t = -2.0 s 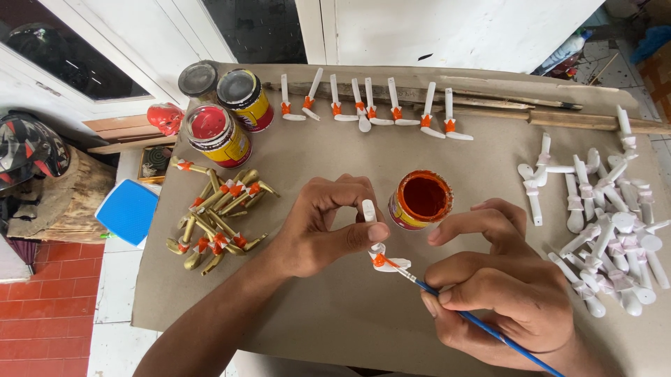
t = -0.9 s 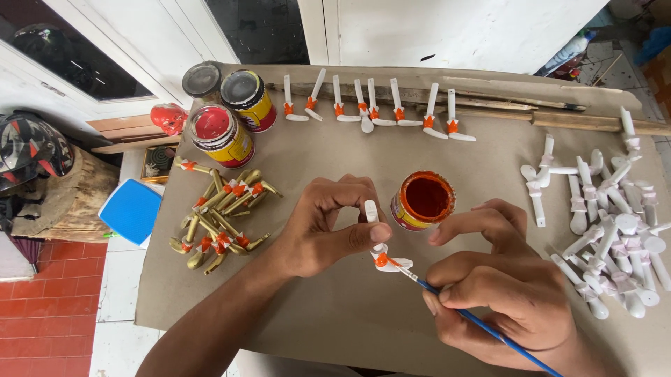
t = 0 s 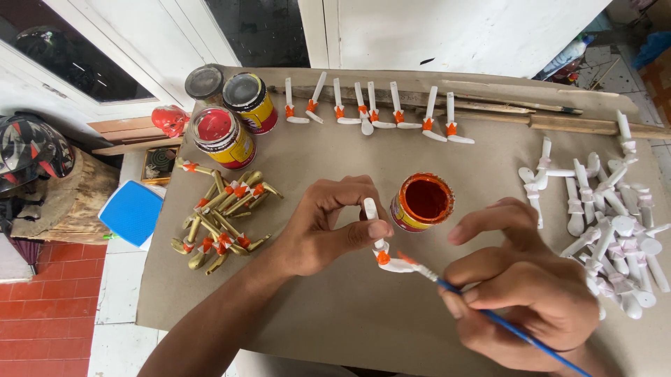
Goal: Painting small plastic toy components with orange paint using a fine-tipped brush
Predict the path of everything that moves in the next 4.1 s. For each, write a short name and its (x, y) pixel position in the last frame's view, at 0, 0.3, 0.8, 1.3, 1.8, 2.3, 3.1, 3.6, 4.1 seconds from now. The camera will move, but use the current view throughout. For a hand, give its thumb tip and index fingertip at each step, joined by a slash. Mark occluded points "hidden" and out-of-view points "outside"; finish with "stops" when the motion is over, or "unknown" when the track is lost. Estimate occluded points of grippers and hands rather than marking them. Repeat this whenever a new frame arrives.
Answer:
white plastic toy leg with orange band: (380, 244) (388, 231) (376, 236) (378, 244) stops
blue fine-tipped paintbrush: (495, 317) (524, 306) (525, 319) (506, 328) (498, 334) (497, 333) (504, 330) stops
left hand: (391, 226)/(386, 237) (387, 217)/(397, 224) (381, 217)/(391, 217) (384, 221)/(400, 219) stops
right hand: (443, 298)/(480, 301) (465, 273)/(499, 283) (450, 280)/(491, 290) (438, 283)/(473, 301) (425, 289)/(458, 306) (424, 289)/(460, 306) (432, 282)/(469, 301) (429, 286)/(466, 302) (428, 285)/(463, 301)

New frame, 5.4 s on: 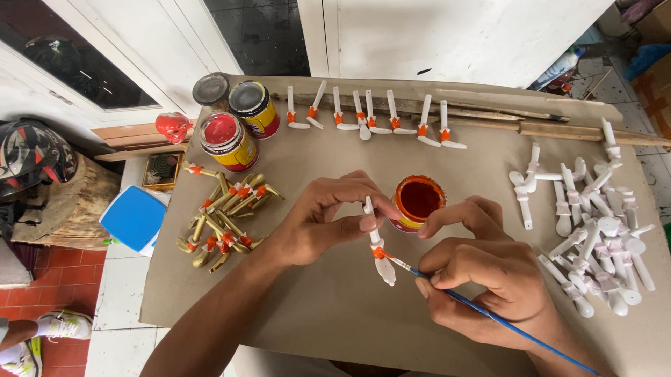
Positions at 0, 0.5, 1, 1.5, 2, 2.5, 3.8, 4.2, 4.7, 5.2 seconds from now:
white plastic toy leg with orange band: (375, 240) (375, 240) (374, 241) (375, 240) (377, 241) (383, 242) (373, 220) (371, 215) (374, 220) (374, 223)
blue fine-tipped paintbrush: (486, 313) (486, 314) (487, 317) (489, 313) (516, 310) (499, 321) (506, 234) (496, 236) (479, 224) (467, 226)
left hand: (379, 221)/(398, 217) (381, 221)/(397, 218) (379, 223)/(396, 219) (381, 222)/(396, 217) (379, 224)/(399, 207) (380, 225)/(396, 206) (368, 202)/(384, 187) (370, 196)/(379, 178) (375, 202)/(382, 184) (376, 204)/(383, 185)
right hand: (419, 274)/(452, 289) (420, 275)/(454, 288) (419, 280)/(455, 291) (427, 273)/(460, 291) (442, 280)/(476, 283) (433, 286)/(473, 296) (458, 194)/(475, 201) (445, 223)/(454, 216) (445, 213)/(442, 207) (444, 213)/(430, 202)

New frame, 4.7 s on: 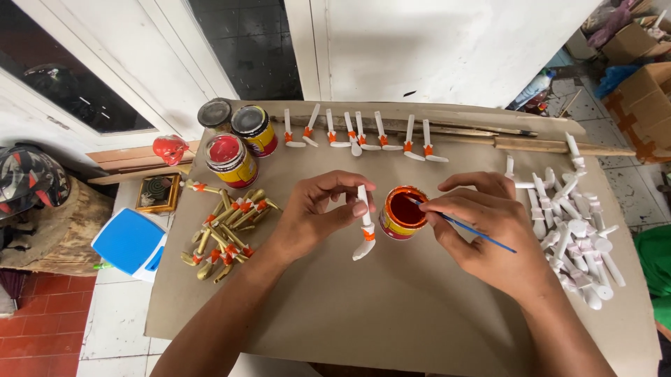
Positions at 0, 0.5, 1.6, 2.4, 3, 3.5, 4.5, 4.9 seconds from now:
blue fine-tipped paintbrush: (459, 223) (449, 226) (473, 202) (479, 197) (470, 204) (476, 203) (470, 204) (469, 205)
right hand: (430, 216)/(426, 210) (429, 216)/(415, 206) (441, 199)/(439, 201) (452, 193)/(459, 190) (439, 199)/(442, 196) (444, 197)/(448, 193) (439, 203)/(441, 195) (439, 202)/(441, 196)

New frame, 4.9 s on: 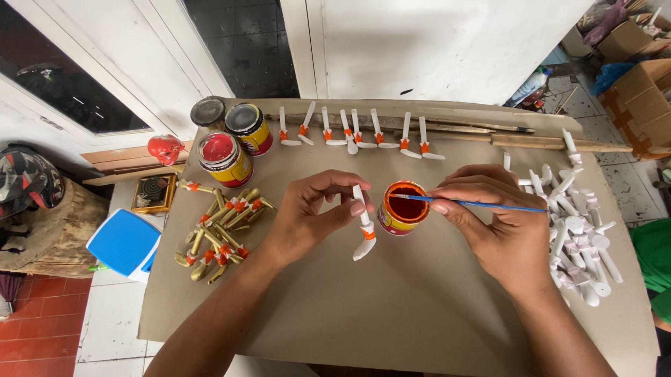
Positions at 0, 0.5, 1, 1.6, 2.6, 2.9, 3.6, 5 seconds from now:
right hand: (434, 200)/(436, 194) (433, 200)/(433, 194) (440, 198)/(441, 193) (439, 197)/(444, 194) stops

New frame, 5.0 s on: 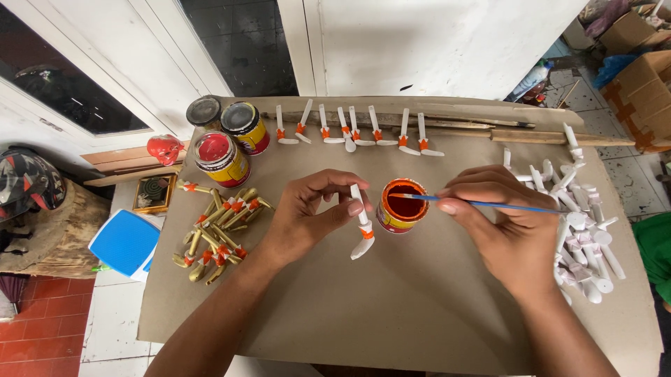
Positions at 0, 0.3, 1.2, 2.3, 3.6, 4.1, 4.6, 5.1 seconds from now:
blue fine-tipped paintbrush: (472, 203) (505, 218) (467, 263) (463, 270) stops
right hand: (442, 200)/(444, 196) (488, 221)/(474, 214) (415, 262)/(429, 253) (406, 259)/(427, 258) stops

